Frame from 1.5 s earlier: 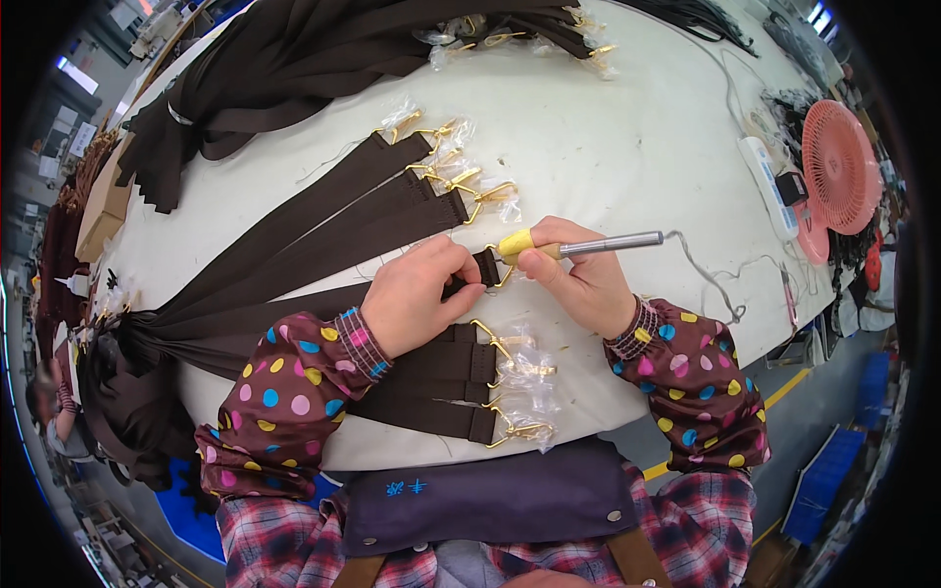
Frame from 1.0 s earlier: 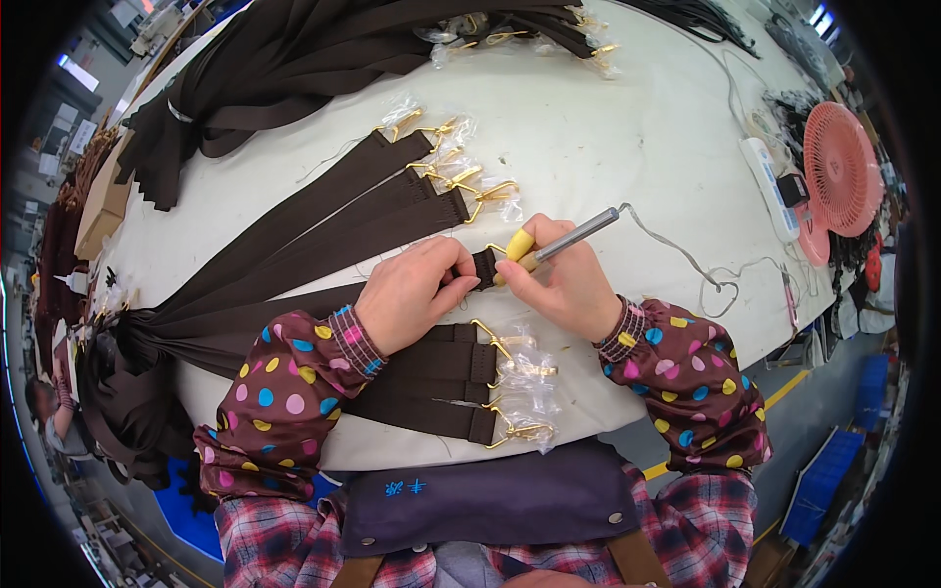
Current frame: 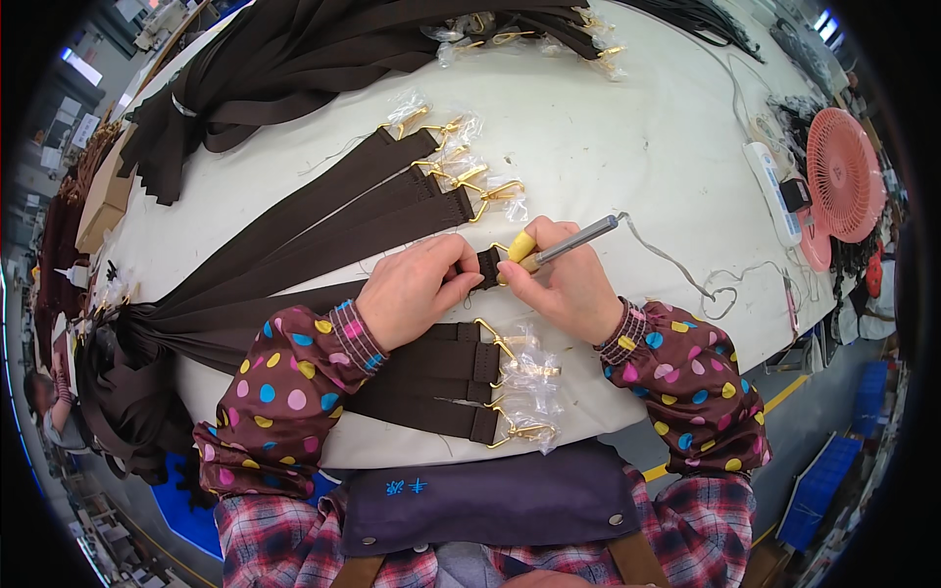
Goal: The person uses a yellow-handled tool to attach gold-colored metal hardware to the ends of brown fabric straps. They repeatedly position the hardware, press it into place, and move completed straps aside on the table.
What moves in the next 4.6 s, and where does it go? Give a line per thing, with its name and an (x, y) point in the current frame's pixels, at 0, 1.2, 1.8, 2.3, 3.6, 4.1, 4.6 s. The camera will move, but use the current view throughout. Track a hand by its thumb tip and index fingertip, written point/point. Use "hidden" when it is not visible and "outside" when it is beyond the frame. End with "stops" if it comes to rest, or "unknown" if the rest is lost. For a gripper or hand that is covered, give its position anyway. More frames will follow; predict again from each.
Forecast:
corded soldering iron with grey handle: (562, 247) (563, 245) (558, 235) (559, 234) (551, 232) (590, 234) (573, 242)
left hand: (471, 284)/(461, 274) (469, 269)/(463, 259) (469, 242)/(461, 240) (462, 246)/(454, 236) (464, 257)/(458, 251) (443, 285)/(429, 257) (463, 286)/(460, 254)
right hand: (501, 268)/(528, 254) (498, 268)/(520, 253) (495, 250)/(521, 235) (496, 247)/(521, 235) (493, 248)/(518, 237) (520, 231)/(537, 219) (505, 259)/(521, 248)

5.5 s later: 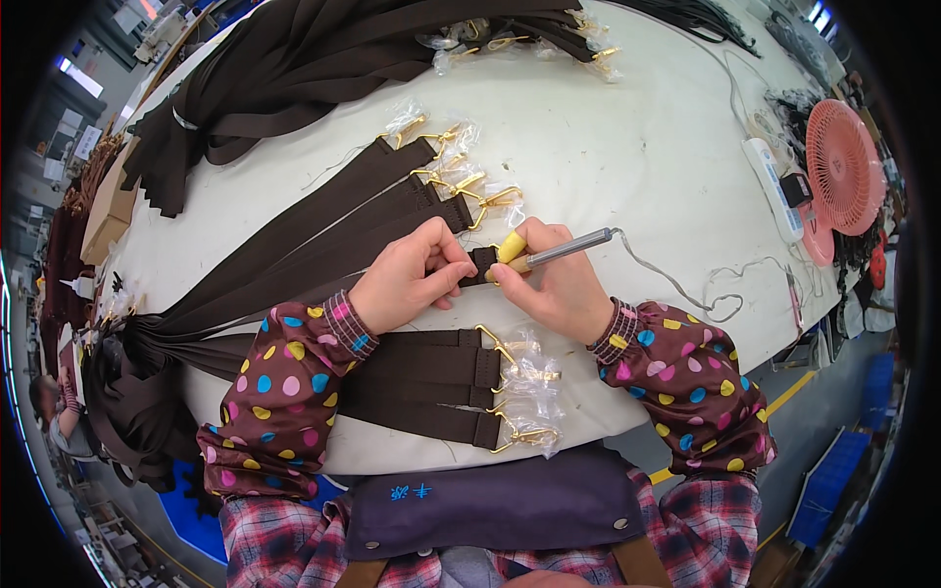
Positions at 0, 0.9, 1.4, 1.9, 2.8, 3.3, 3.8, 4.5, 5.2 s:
corded soldering iron with grey handle: (559, 251) (564, 243) (562, 242) (561, 243) (565, 241) (563, 238) (561, 238) (567, 303) (542, 265)
brown strap with gold clasp: (481, 265) (479, 275) (479, 275) (475, 282) (475, 281) (478, 281) (477, 281) (482, 338) (481, 365)
brown strap with gold clasp: (453, 213) (453, 213) (453, 213) (453, 213) (453, 213) (453, 213) (453, 213) (453, 213) (459, 269)
left hand: (469, 267)/(452, 263) (476, 269)/(476, 260) (476, 267)/(473, 257) unknown
right hand: (497, 272)/(512, 261) (502, 259)/(521, 251) (501, 262)/(521, 252) (500, 258)/(517, 248) (500, 255)/(517, 243) (501, 252)/(523, 240) (500, 252)/(523, 242) (524, 288)/(522, 276) (518, 260)/(511, 238)

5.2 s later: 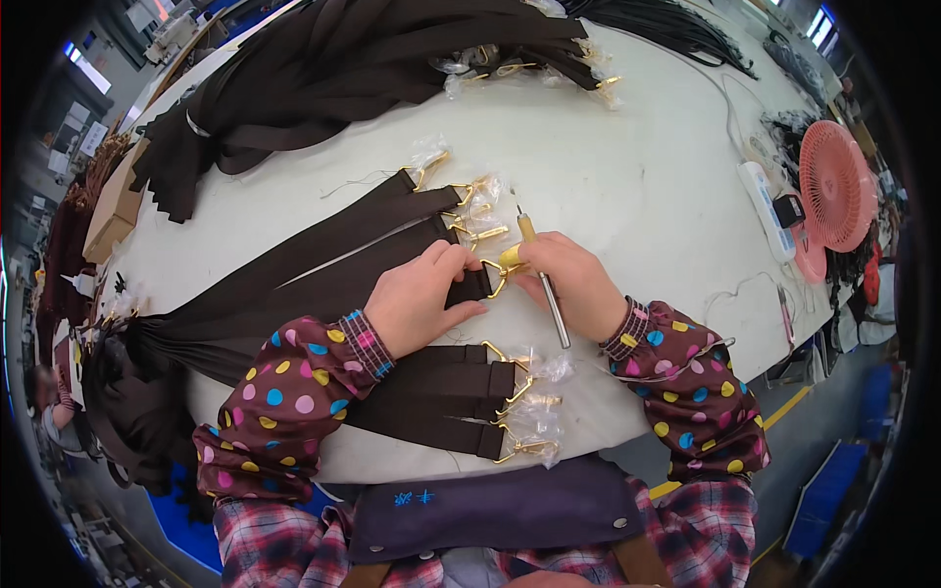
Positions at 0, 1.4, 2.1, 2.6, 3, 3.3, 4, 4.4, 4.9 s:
corded soldering iron with grey handle: (545, 285) (549, 255) (550, 252) (543, 256) (547, 255) (546, 244) (540, 245) (547, 239) (542, 237)
left hand: (478, 308)/(472, 268) (469, 284)/(457, 279) (462, 299)/(456, 286) (461, 292)/(456, 282) (463, 287)/(455, 280) (460, 263)/(452, 262) (459, 259)/(453, 260) (455, 261)/(465, 247) (449, 264)/(449, 237)
right hand: (523, 279)/(517, 258) (492, 277)/(512, 269) (485, 275)/(504, 266) (481, 279)/(502, 269) (484, 277)/(505, 268) (485, 258)/(506, 250) (483, 259)/(504, 250) (485, 257)/(504, 248) (481, 250)/(501, 240)

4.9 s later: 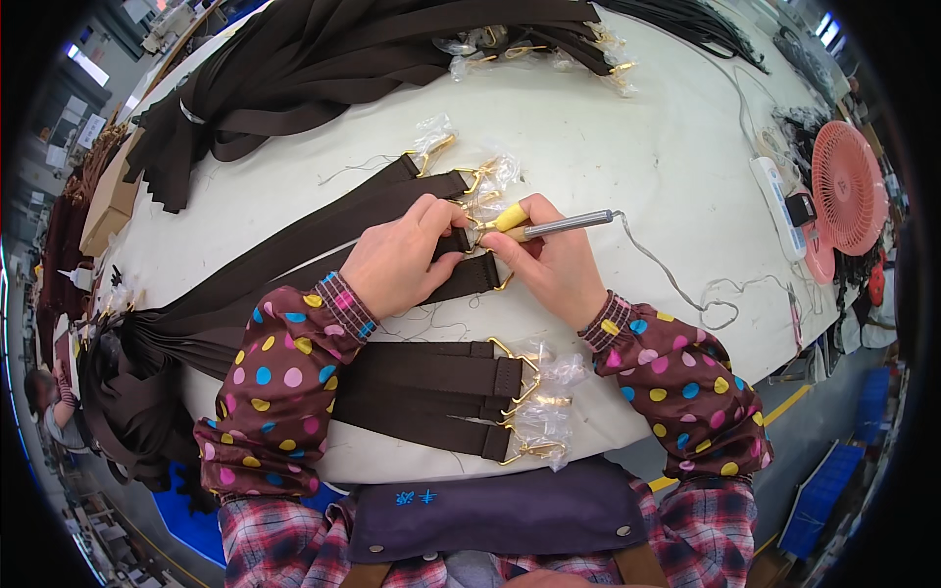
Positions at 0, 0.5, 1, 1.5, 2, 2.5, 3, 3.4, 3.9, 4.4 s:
corded soldering iron with grey handle: (551, 228) (546, 218) (543, 220) (604, 233) (558, 247) (553, 248) (559, 247) (567, 298) (572, 282) (575, 264)
brown strap with gold clasp: (472, 275) (470, 274) (471, 276) (480, 288) (476, 296) (477, 295) (478, 295) (476, 290) (470, 274) (474, 285)
left hand: (452, 255)/(453, 227) (448, 247)/(446, 220) (439, 256)/(434, 236) (468, 297)/(464, 271) (466, 278)/(459, 268) (466, 277)/(459, 267) (464, 286)/(455, 275) (462, 355)/(458, 341) (441, 293)/(429, 277) (466, 311)/(468, 265)
right hand: (487, 242)/(508, 230) (484, 231)/(508, 222) (484, 234)/(505, 227) (529, 235)/(546, 234) (491, 263)/(514, 251) (492, 262)/(511, 255) (493, 263)/(514, 251) (521, 282)/(524, 268) (534, 261)/(526, 237) (506, 280)/(510, 272)

